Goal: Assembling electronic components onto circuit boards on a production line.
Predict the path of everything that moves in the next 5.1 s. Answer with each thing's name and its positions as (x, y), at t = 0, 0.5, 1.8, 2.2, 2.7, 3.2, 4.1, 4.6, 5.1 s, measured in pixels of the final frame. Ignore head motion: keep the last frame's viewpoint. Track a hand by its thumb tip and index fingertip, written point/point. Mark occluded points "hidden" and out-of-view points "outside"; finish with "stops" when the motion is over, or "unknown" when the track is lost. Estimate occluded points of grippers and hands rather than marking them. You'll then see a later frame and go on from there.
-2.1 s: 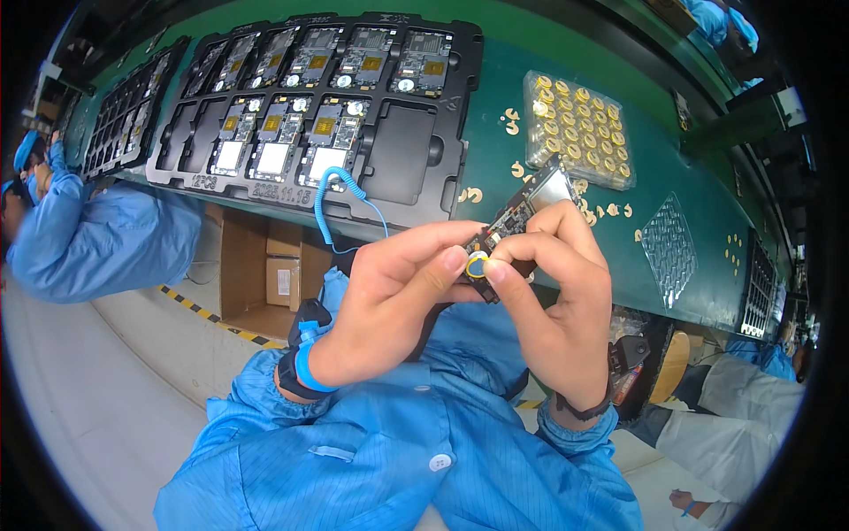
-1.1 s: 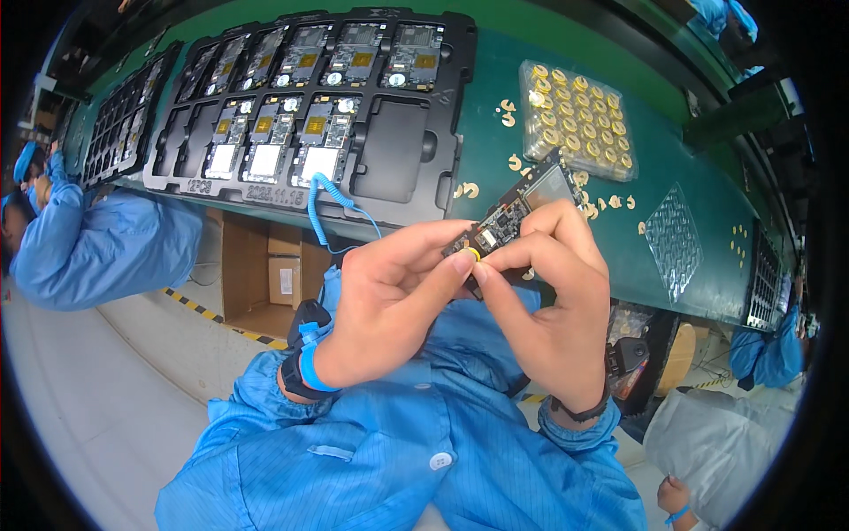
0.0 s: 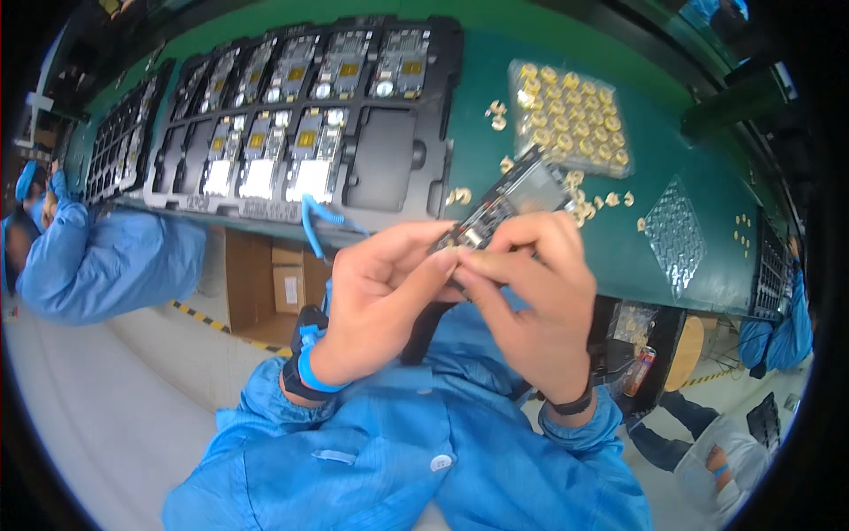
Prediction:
black circuit board: (511, 206) (560, 104) (683, 73) stops
yellow-rimmed coin battery: (459, 251) (518, 137) (673, 63) (673, 63) (673, 63) (673, 63) (673, 63) (673, 63) hidden
yellow-rimmed coin battery: hidden hidden hidden (541, 230) (515, 244) (519, 245) (495, 242) (541, 230) (570, 222)
left hand: (448, 257)/(464, 223) (510, 147)/(515, 126) (469, 252)/(483, 235) (529, 240)/(533, 210) (505, 241)/(513, 222) (510, 260)/(529, 231) (483, 254)/(508, 219) (490, 250)/(523, 224) (401, 71)/(375, 77)
right hand: (476, 270)/(478, 254) (589, 128)/(580, 138) (619, 132)/(615, 122) (556, 234)/(543, 216) (530, 261)/(522, 250) (518, 264)/(526, 254) (564, 227)/(570, 230) (510, 243)/(508, 242) (577, 209)/(577, 209)

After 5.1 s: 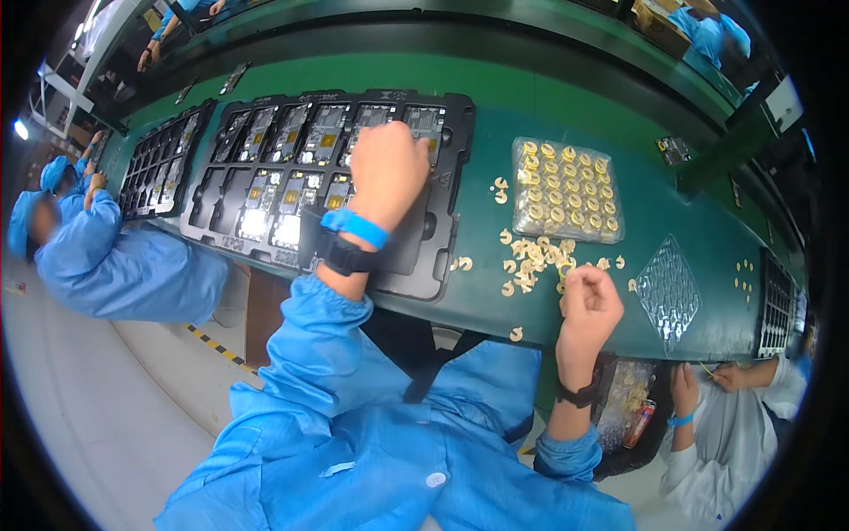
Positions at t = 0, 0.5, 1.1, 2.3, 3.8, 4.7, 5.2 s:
black circuit board: (424, 131) (417, 137) (449, 257) (450, 269) (490, 235) (634, 110) (634, 110)
yellow-rimmed coin battery: (564, 285) (559, 273) (448, 310) (437, 319) (476, 291) (625, 120) (625, 120)
left hand: (422, 144)/(400, 148) (413, 127)/(400, 120) (440, 244)/(443, 212) (437, 324)/(459, 233) (485, 293)/(491, 229) (469, 246)/(478, 223) (467, 273)/(479, 260)
right hand: (572, 274)/(571, 274) (562, 278)/(565, 280) (465, 312)/(467, 306) (460, 326)/(464, 318) (498, 283)/(513, 262) (600, 170)/(604, 165) (599, 167)/(597, 160)

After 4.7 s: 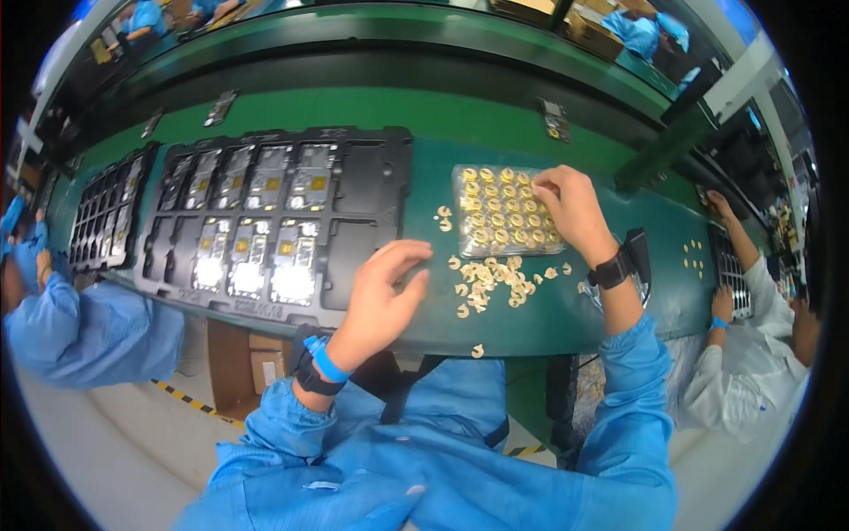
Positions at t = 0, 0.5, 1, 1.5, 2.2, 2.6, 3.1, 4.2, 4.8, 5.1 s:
black circuit board: (222, 108) (222, 108) (222, 108) (222, 108) (222, 108) (222, 108) (222, 108) (280, 80) (358, 338) (349, 373)
yellow-rimmed coin battery: hidden hidden (483, 333) (457, 342) (458, 347) (441, 341) hidden (521, 283) (380, 359) (387, 366)
left hand: (426, 276)/(432, 254) (428, 304)/(438, 290) (450, 321)/(451, 292) (441, 324)/(447, 310) (448, 343)/(462, 315) (427, 329)/(450, 295) (421, 329)/(455, 293) (273, 94)/(268, 91) (385, 317)/(412, 282) (398, 335)/(420, 296)
right hand: (544, 189)/(548, 183) (544, 186)/(541, 180) (476, 315)/(483, 300) (465, 329)/(468, 318) (463, 333)/(467, 327) (521, 299)/(526, 299) (445, 314)/(444, 314) (523, 292)/(527, 292) (427, 337)/(427, 335) (435, 344)/(435, 342)

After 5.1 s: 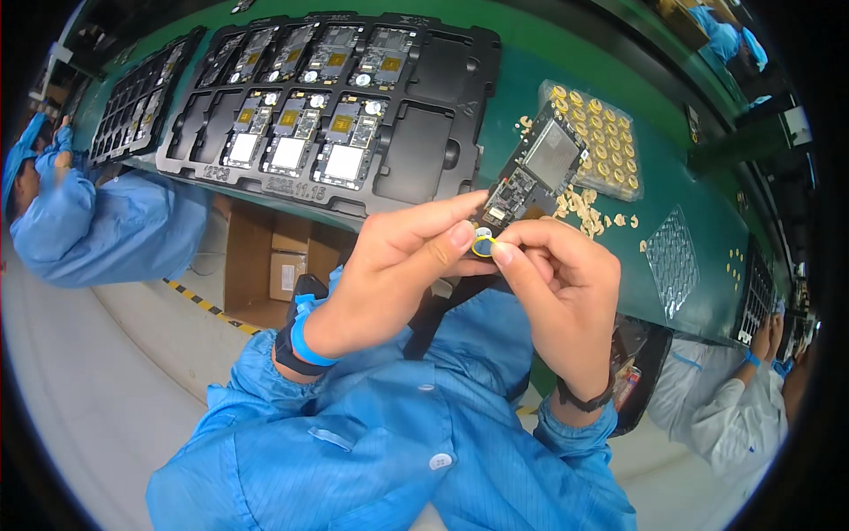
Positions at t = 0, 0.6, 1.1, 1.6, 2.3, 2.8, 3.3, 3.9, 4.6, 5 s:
black circuit board: (531, 179) (521, 192) (518, 191) (558, 162) (634, 79) (690, 107) stops
yellow-rimmed coin battery: (484, 247) (471, 246) (475, 237) (496, 212) (620, 89) (632, 90) (665, 94) (665, 94) (665, 94) hidden
yellow-rimmed coin battery: hidden hidden hidden hidden hidden hidden (542, 211) (510, 245) (522, 247) (512, 249)
left hand: (469, 229)/(496, 191) (459, 236)/(480, 198) (470, 250)/(493, 194) (467, 228)/(482, 187) (337, 153)/(335, 137) (337, 154)/(342, 134) (506, 210)/(516, 198) (504, 249)/(506, 232) (512, 261)/(529, 229) (508, 267)/(522, 235)
right hand: (505, 252)/(504, 249) (494, 251)/(500, 251) (493, 250)/(502, 254) (538, 214)/(553, 214) (639, 89)/(651, 96) (596, 110)/(602, 108) (555, 216)/(558, 194) (525, 257)/(529, 243) (521, 263)/(531, 252) (574, 231)/(580, 227)

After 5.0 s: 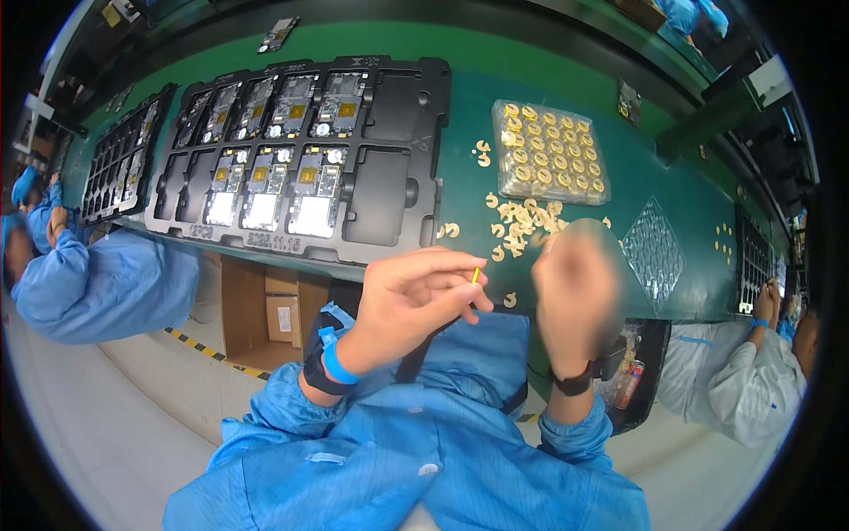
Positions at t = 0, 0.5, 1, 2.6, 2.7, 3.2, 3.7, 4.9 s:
black circuit board: (340, 105) (340, 105) (340, 105) (397, 148) (408, 158) (442, 196) (444, 197) (457, 192)
yellow-rimmed coin battery: (476, 276) (474, 265) hidden (452, 271) (438, 273) (417, 281) (417, 276) (428, 281)
left hand: (474, 294)/(485, 261) (469, 275)/(478, 238) (439, 301)/(470, 262) (350, 164)/(374, 160) (361, 183)/(386, 177) (402, 252)/(426, 230) (404, 280)/(423, 232) (420, 293)/(434, 218)
right hand: (541, 246)/(546, 242) (490, 269)/(489, 257) (461, 274)/(460, 270) (469, 257)/(468, 254) (459, 261)/(458, 258) (435, 278)/(438, 273) (433, 283)/(437, 275) (456, 285)/(451, 270)

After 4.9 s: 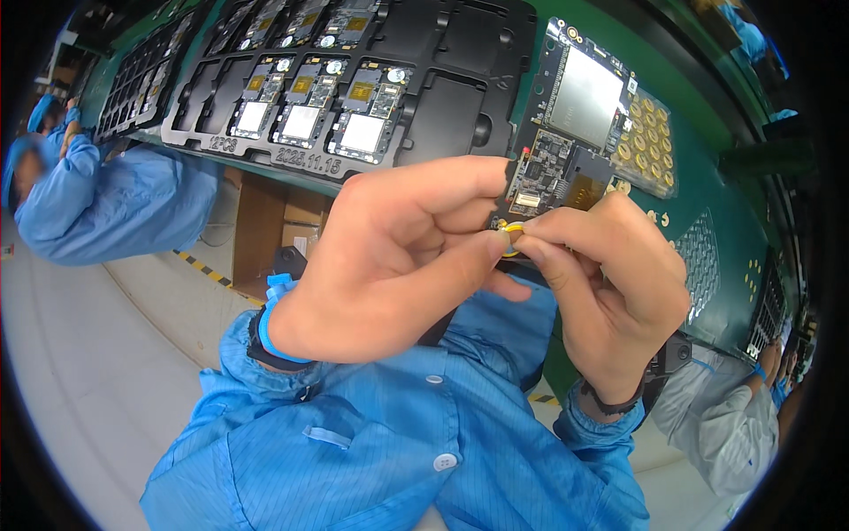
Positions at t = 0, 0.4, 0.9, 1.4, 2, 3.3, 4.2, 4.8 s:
black circuit board: (568, 139) (579, 139) (562, 132) (554, 140) (549, 139) (590, 139) (578, 134) (580, 138)
yellow-rimmed coin battery: (511, 239) (519, 238) (514, 229) (513, 232) (513, 232) (559, 209) (567, 219) (581, 215)
left hand: (503, 252)/(536, 163) (509, 253)/(536, 177) (509, 236)/(532, 161) (514, 241)/(528, 169) (514, 238)/(523, 171) (565, 189)/(579, 168) (560, 200)/(568, 186) (578, 200)/(578, 176)
right hand: (535, 249)/(541, 231) (539, 253)/(550, 237) (538, 237)/(549, 215) (543, 242)/(553, 214) (542, 241)/(551, 216) (594, 207)/(594, 174) (565, 237)/(603, 193) (606, 225)/(610, 188)

